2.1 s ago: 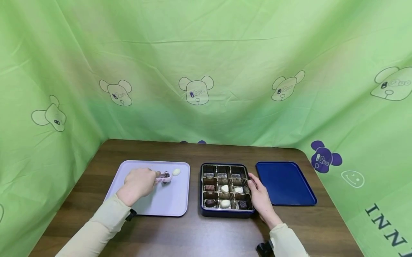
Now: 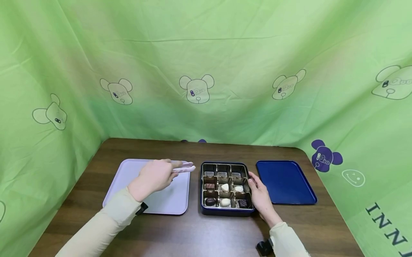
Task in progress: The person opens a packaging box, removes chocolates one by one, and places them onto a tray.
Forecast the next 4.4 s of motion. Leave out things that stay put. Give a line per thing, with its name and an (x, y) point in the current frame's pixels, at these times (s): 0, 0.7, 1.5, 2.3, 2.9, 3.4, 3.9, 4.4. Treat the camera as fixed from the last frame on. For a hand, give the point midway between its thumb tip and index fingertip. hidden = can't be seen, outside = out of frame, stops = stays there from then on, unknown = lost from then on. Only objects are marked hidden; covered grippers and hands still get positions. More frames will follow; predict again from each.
pink tongs: (184, 168) (202, 179) (208, 183) (212, 185) (211, 183) (210, 182) (209, 176) (205, 168)
brown ridged rectangular chocolate: (210, 186) (210, 186) (210, 186) (210, 186) (210, 186) (211, 182) (212, 176) (210, 168)
left hand: (192, 169) (207, 181) (210, 182) (215, 183) (216, 180) (214, 179) (211, 174) (209, 168)

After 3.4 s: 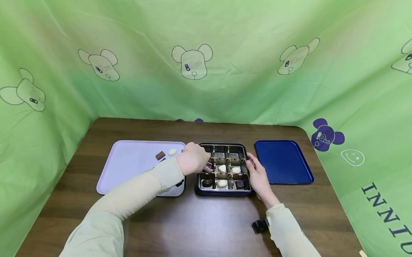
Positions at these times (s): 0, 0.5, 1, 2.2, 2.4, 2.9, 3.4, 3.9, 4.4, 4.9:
pink tongs: (208, 166) (207, 161) (203, 153) (164, 154) (165, 159) (169, 161) (168, 163) (169, 155) (200, 159) (215, 166)
brown ridged rectangular chocolate: (209, 166) (210, 161) (208, 154) (170, 153) (171, 158) (173, 160) stops
left hand: (212, 163) (209, 159) (207, 153) (172, 155) (173, 159) (175, 161) (176, 163) (178, 155) (207, 159) (220, 167)

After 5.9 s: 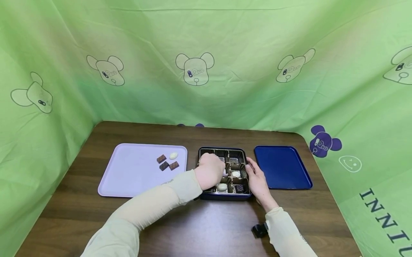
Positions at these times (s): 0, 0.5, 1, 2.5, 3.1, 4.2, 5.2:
pink tongs: (225, 173) (225, 173) (225, 173) (222, 167) (195, 157) (145, 160) (145, 166)
white heart-shaped chocolate: hidden hidden hidden (226, 167) (201, 157) (152, 158) (151, 164)
left hand: (228, 172) (230, 172) (230, 172) (222, 167) (202, 159) (154, 162) (153, 166)

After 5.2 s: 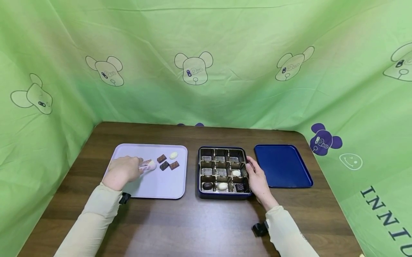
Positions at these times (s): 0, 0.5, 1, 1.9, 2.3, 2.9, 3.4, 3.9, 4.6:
pink tongs: (145, 166) (144, 165) (142, 159) (209, 149) (229, 159) (236, 170) (240, 173) stops
left hand: (154, 166) (152, 163) (152, 159) (216, 149) (236, 159) (242, 168) (247, 170) stops

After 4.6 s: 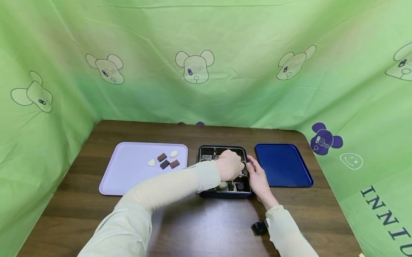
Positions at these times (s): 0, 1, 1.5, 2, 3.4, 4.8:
pink tongs: (241, 172) (228, 154) (198, 147) (174, 154) (147, 171) (176, 167)
white rounded chocolate: hidden (233, 155) (205, 148) (181, 152) (155, 170) hidden
left hand: (249, 171) (229, 155) (203, 149) (179, 157) (153, 173) (181, 167)

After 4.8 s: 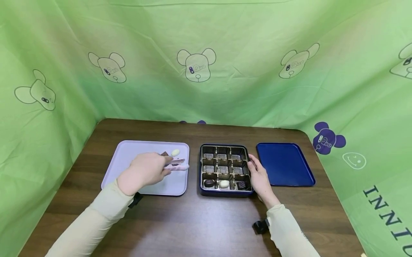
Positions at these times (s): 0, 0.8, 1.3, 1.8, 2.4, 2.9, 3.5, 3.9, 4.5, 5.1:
pink tongs: (177, 165) (206, 179) (210, 184) hidden hidden (211, 184) (207, 174) (189, 166) (159, 178) (157, 178)
dark oval chocolate: (209, 183) (209, 183) (209, 183) hidden hidden (211, 181) (210, 175) (194, 166) (166, 177) (164, 176)
left hand: (182, 166) (211, 179) (212, 180) (216, 181) (217, 180) (214, 179) (209, 172) (196, 167) (166, 179) (163, 181)

